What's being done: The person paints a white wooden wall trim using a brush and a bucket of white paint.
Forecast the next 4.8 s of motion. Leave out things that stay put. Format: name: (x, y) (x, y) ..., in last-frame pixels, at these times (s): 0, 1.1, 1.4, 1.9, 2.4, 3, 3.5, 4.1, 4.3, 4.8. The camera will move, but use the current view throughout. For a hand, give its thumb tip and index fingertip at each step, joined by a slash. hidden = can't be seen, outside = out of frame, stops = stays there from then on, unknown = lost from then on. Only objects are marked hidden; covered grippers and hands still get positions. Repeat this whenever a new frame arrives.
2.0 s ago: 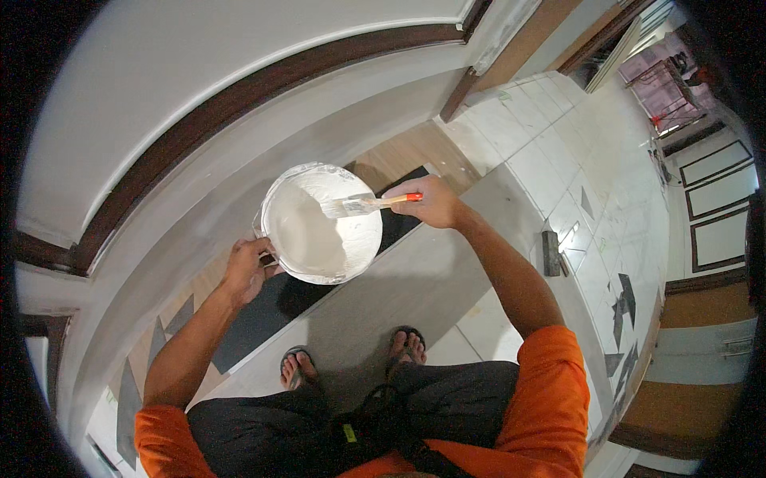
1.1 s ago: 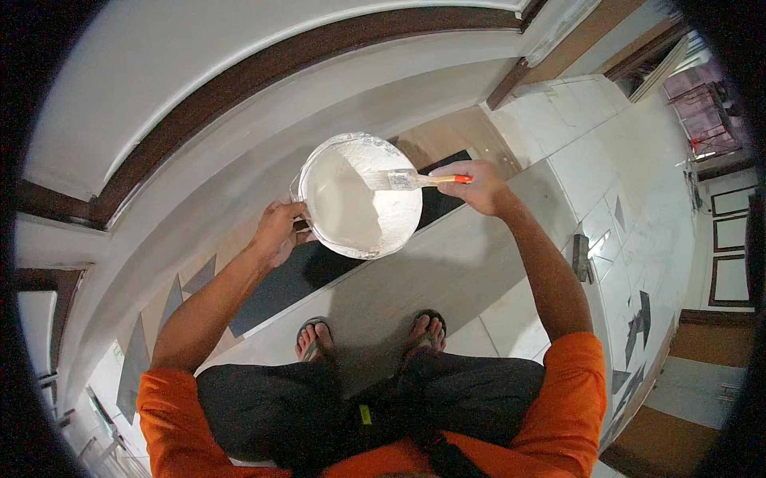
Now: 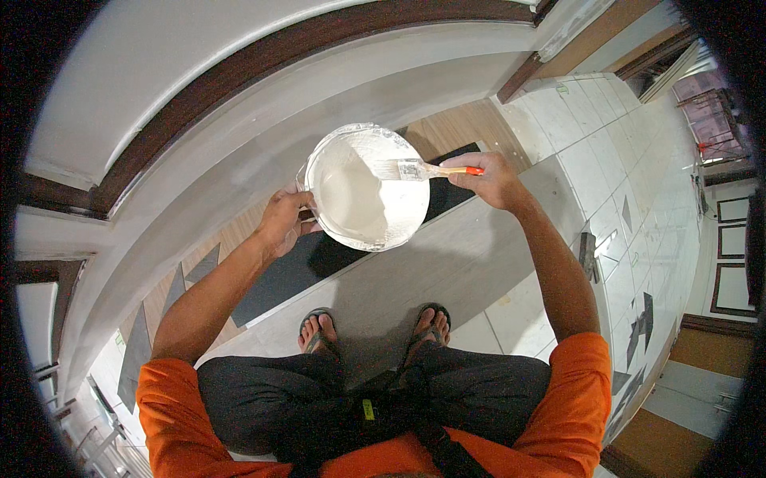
white paint bucket: (367, 188) (369, 188) (370, 187) (369, 189) (372, 186) (373, 184) (382, 179) (386, 181) stops
paintbrush with red-tipped wooden handle: (431, 171) (436, 197) (439, 192) (432, 182) (429, 180) (447, 180) (462, 148) (539, 66) (529, 62) (539, 67)
small dark scraper tool: (306, 214) (307, 216) (307, 216) (306, 217) (313, 214) (314, 212) (329, 204) (346, 195) (348, 189) (332, 201)
left hand: (313, 198)/(324, 191) (317, 195)/(326, 191) (315, 198)/(326, 193) (316, 200)/(324, 196) (321, 198)/(333, 194) (323, 193)/(334, 194) (336, 189)/(345, 185) (353, 181)/(363, 179) (353, 175)/(361, 173) (364, 173)/(363, 174)
right hand: (451, 176)/(447, 167) (454, 206)/(452, 206) (459, 200)/(456, 208) (452, 194)/(445, 199) (445, 193)/(440, 189) (455, 193)/(449, 182) (475, 172)/(470, 159) (538, 80)/(537, 75) (527, 72)/(529, 67) (538, 80)/(540, 77)

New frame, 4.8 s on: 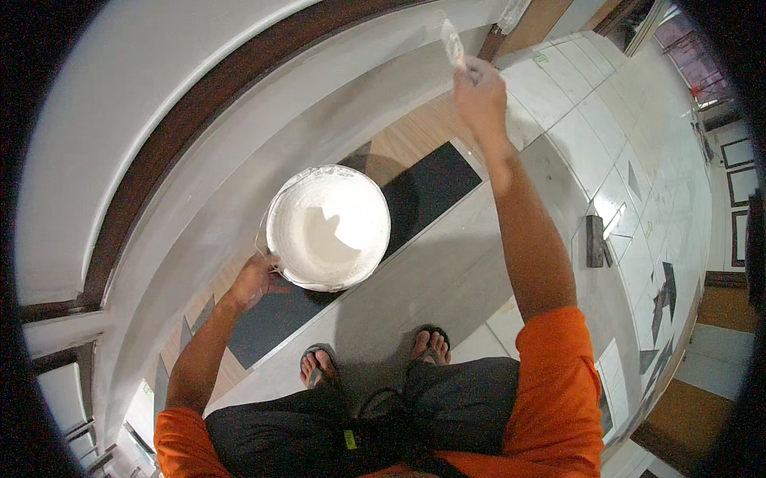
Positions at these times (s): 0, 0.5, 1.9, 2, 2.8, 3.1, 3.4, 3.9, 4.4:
paintbrush with red-tipped wooden handle: (456, 54) (428, 62) (388, 73) (379, 79) (448, 54) (440, 64) (324, 135) (451, 62) (393, 84)
small dark scraper tool: (270, 275) (267, 281) (271, 292) (271, 292) (275, 292) stops
left hand: (277, 255)/(286, 247) (260, 295)/(261, 287) (263, 312)/(264, 301) (263, 310)/(265, 299) (267, 311)/(268, 300) (267, 310)/(268, 300) (272, 303)/(273, 294) (268, 308)/(268, 299) (270, 299)/(271, 289)
right hand: (458, 73)/(463, 66) (437, 81)/(436, 73) (385, 98)/(389, 69) (382, 109)/(382, 75) (461, 67)/(460, 55) (439, 84)/(444, 71) (352, 155)/(348, 139) (452, 84)/(457, 75) (418, 106)/(414, 94)

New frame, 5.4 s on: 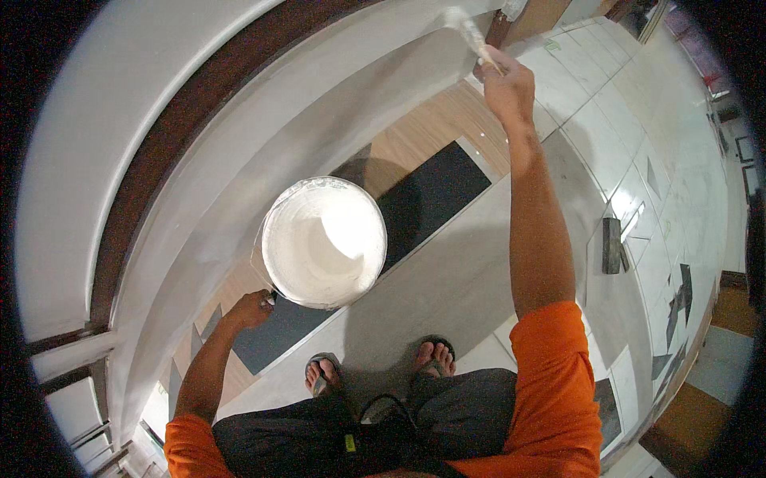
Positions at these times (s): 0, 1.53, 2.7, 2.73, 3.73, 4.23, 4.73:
paintbrush with red-tipped wooden handle: (478, 44) (229, 206) (225, 250) (220, 257) (385, 78) (408, 73) (349, 254)
small dark scraper tool: (270, 298) (257, 317) (252, 318) (251, 319) (262, 297) (257, 295) (251, 298)
left hand: (267, 309)/(268, 301) (252, 334)/(252, 323) (250, 310)/(261, 298) (250, 310)/(262, 299) (261, 281)/(271, 272) (269, 289)/(274, 277) (260, 296)/(265, 284)
right hand: (483, 61)/(486, 47) (254, 241)/(231, 202) (259, 272)/(238, 246) (259, 268)/(238, 244) (393, 111)/(400, 100) (415, 96)/(416, 79) (361, 259)/(363, 244)

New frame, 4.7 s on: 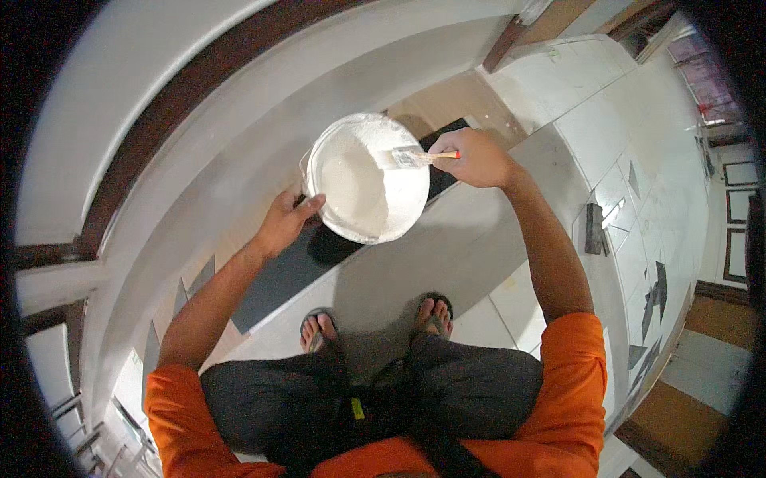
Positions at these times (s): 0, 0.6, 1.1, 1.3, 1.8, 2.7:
white paint bucket: (367, 178) (361, 198) (329, 189) (324, 196) (320, 202) (326, 199)
paintbrush with red-tipped wooden handle: (419, 157) (382, 195) (385, 179) (383, 178) (383, 176) (386, 169)
small dark scraper tool: (299, 201) (310, 214) (288, 204) (283, 208) stops
left hand: (315, 194)/(314, 190) (334, 214)/(331, 204) (310, 201)/(309, 201) (305, 204)/(305, 203) stops
right hand: (434, 159)/(431, 151) (396, 203)/(398, 200) (408, 182)/(400, 172) (408, 183)/(401, 173) (406, 183)/(401, 173) (410, 178)/(407, 166)

